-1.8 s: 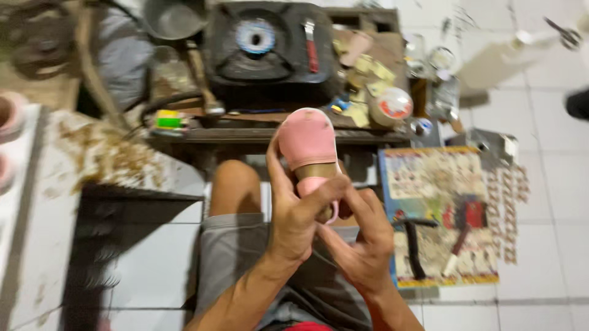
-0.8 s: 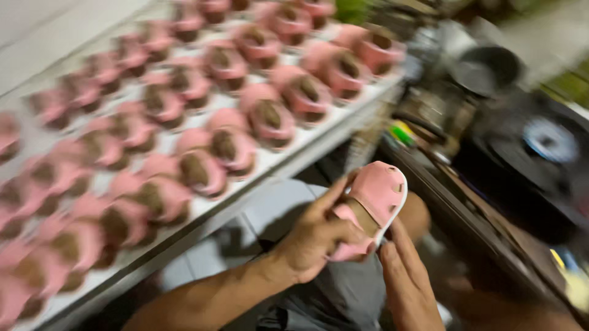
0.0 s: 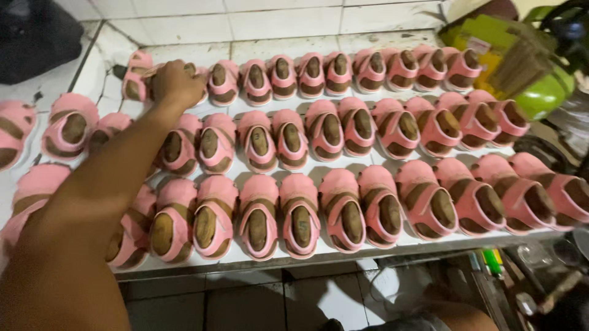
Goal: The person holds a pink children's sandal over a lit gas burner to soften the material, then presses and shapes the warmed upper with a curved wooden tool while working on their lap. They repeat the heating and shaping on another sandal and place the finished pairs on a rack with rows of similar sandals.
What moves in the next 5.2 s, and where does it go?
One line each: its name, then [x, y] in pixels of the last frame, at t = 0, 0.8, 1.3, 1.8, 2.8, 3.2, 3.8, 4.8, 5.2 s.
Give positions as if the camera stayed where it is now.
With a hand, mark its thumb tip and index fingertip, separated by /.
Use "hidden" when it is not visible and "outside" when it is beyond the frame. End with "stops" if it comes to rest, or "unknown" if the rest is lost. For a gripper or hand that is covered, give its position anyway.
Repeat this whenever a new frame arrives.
pink sandal on a wooden last: [193, 83] [196, 95] [196, 95] hidden hidden hidden hidden hidden hidden
pink sandal on a wooden last: [137, 75] [144, 28] outside outside outside outside outside outside outside
white sandal sole: hidden hidden hidden [428, 307] [426, 304] [509, 313] outside outside outside
left hand: [208, 76]/[197, 74] [166, 35]/[129, 4] outside [441, 309]/[436, 306] [424, 301]/[431, 304] [506, 307]/[516, 317] outside outside outside

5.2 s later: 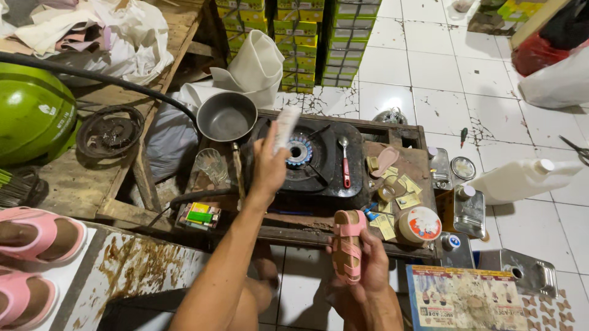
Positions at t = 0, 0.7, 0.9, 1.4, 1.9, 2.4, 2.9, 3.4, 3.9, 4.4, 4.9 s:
pink sandal on a wooden last: [349, 245] [298, 135] [279, 121] [286, 130] [284, 133] [351, 206] outside outside outside outside outside
white sandal sole: [286, 128] [294, 239] [305, 249] [301, 234] [299, 228] [299, 234] outside outside outside outside outside
left hand: [287, 151]/[274, 122] [290, 222]/[292, 211] [300, 230]/[310, 224] [290, 217]/[304, 206] [279, 210]/[295, 197] [275, 215]/[294, 202] [273, 307]/[298, 274] outside/[304, 317] outside outside outside
right hand: [365, 229]/[342, 222] [298, 134]/[306, 134] [271, 126]/[282, 110] [276, 124]/[289, 123] [276, 126]/[292, 129] [371, 190]/[343, 184] outside/[356, 308] outside outside outside outside

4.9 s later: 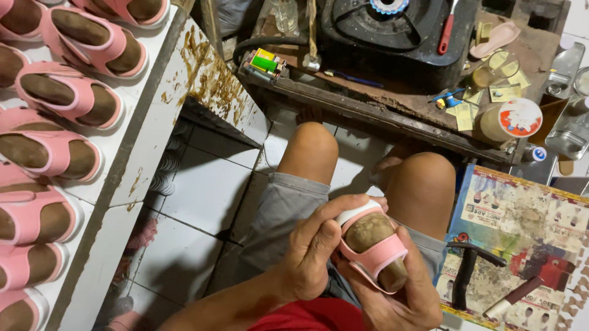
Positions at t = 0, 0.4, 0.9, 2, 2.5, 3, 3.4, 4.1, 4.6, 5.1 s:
pink sandal on a wooden last: [375, 248] [384, 260] [407, 293] [343, 322] [342, 325] [343, 269] [400, 163] [385, 187] [363, 242] [360, 259]
white sandal sole: [357, 211] [359, 230] [397, 260] [347, 277] [344, 284] [371, 248] [397, 181] [381, 207] [389, 230] [385, 237]
left hand: [330, 225]/[363, 200] [332, 216]/[353, 189] [353, 307]/[385, 255] [324, 280]/[340, 289] [322, 290]/[340, 293] [347, 251]/[355, 211] [402, 192]/[414, 140] [398, 230]/[401, 188] [358, 217]/[377, 194] [367, 265]/[376, 226]
right hand: [338, 265]/[394, 228] [348, 270]/[398, 237] [427, 305]/[446, 263] [349, 321]/[367, 287] [342, 329]/[367, 291] [352, 321]/[332, 281] [399, 204]/[436, 175] [414, 216]/[387, 209] [376, 275]/[394, 230] [390, 258]/[395, 233]

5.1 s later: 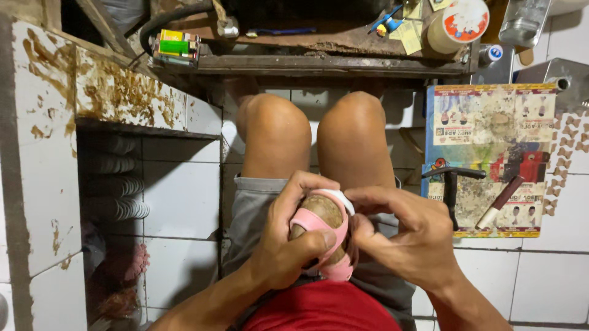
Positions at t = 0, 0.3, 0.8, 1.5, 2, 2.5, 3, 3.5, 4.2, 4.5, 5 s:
pink sandal on a wooden last: [322, 232] [324, 215] [352, 262] [320, 197] [318, 195] [319, 198] [320, 193] [347, 223] [337, 202] [345, 209] [326, 200]
white sandal sole: [341, 200] [342, 185] [354, 216] [341, 186] [339, 185] [343, 192] [342, 185] [357, 189] [357, 187] [351, 192] [352, 192]
dark cobbler's hammer: [451, 182] [451, 182] [452, 175] [410, 168] [416, 200] [417, 215] [424, 243] [472, 224] [431, 167] [430, 161] [428, 166]
left hand: [328, 237]/[330, 191] [336, 222]/[331, 175] [385, 274]/[351, 226] [312, 184]/[331, 159] [309, 181]/[332, 157] [304, 176]/[328, 153] [297, 165]/[319, 144] [302, 177]/[331, 175] [350, 220]/[344, 193] [353, 228]/[349, 191] [338, 194]/[338, 181]
right hand: [354, 219]/[352, 192] [364, 216]/[358, 190] [435, 176]/[453, 148] [372, 175]/[354, 169] [374, 205]/[358, 196] [384, 226]/[362, 220] [388, 243]/[365, 229] [443, 222]/[410, 201] [398, 187]/[373, 183] [392, 191]/[369, 187] [386, 187]/[365, 176]

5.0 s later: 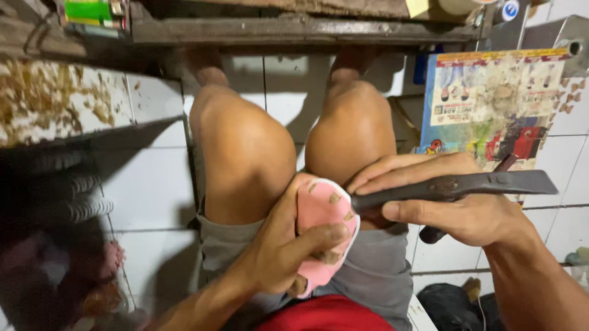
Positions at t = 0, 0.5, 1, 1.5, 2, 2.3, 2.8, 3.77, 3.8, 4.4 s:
pink sandal on a wooden last: [322, 232] [321, 235] [319, 228] [320, 224] [312, 212] [313, 218] [319, 227] [330, 223] [331, 224] [349, 230]
white sandal sole: [354, 221] [353, 221] [352, 214] [352, 212] [345, 192] [344, 189] [350, 210] [349, 191] [349, 192] [350, 209]
dark cobbler's hammer: [448, 188] [450, 238] [444, 264] [438, 275] [430, 248] [439, 233] [449, 226] [458, 215] [459, 213] [450, 173]
left hand: [339, 229]/[335, 202] [326, 207]/[333, 191] [324, 196]/[333, 186] [316, 188]/[336, 192] [317, 192]/[322, 177] [321, 195]/[325, 177] [325, 193]/[335, 181] [350, 232]/[339, 205] [350, 233]/[339, 206] [357, 252]/[348, 214]
right hand: [396, 215]/[369, 197] [388, 233]/[374, 206] [389, 257]/[370, 234] [389, 267]/[371, 243] [381, 245]/[368, 221] [386, 224]/[372, 201] [381, 222]/[370, 200] [399, 226]/[376, 205] [400, 227]/[376, 207] [405, 214]/[375, 200]

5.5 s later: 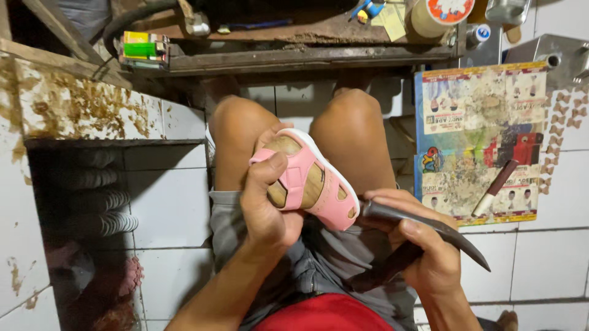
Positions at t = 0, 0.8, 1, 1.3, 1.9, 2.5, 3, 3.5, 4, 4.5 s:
pink sandal on a wooden last: [306, 180] [296, 179] [296, 178] [300, 178] [300, 182] [305, 181] [353, 205] [367, 220] [362, 262] [383, 134]
white sandal sole: [329, 167] [321, 168] [320, 167] [321, 161] [320, 162] [318, 147] [348, 171] [365, 184] [370, 230] [382, 151]
dark cobbler's hammer: [425, 230] [409, 190] [403, 181] [395, 166] [402, 187] [424, 155] [437, 163] [454, 187] stops
left hand: [271, 160]/[285, 133] [290, 174]/[302, 136] [292, 174]/[304, 138] [300, 173]/[309, 142] [298, 168]/[309, 141] [315, 192]/[318, 141] [384, 255]/[363, 158] [393, 274]/[380, 163] [399, 307]/[392, 222] [392, 156]/[402, 129]
right hand: [410, 223]/[379, 202] [366, 210]/[350, 198] [362, 197]/[347, 185] [352, 185]/[337, 174] [358, 195]/[345, 180] [388, 176]/[366, 165] [428, 162]/[441, 145] [360, 261]/[406, 184] [366, 304]/[366, 201] [392, 207]/[419, 160]

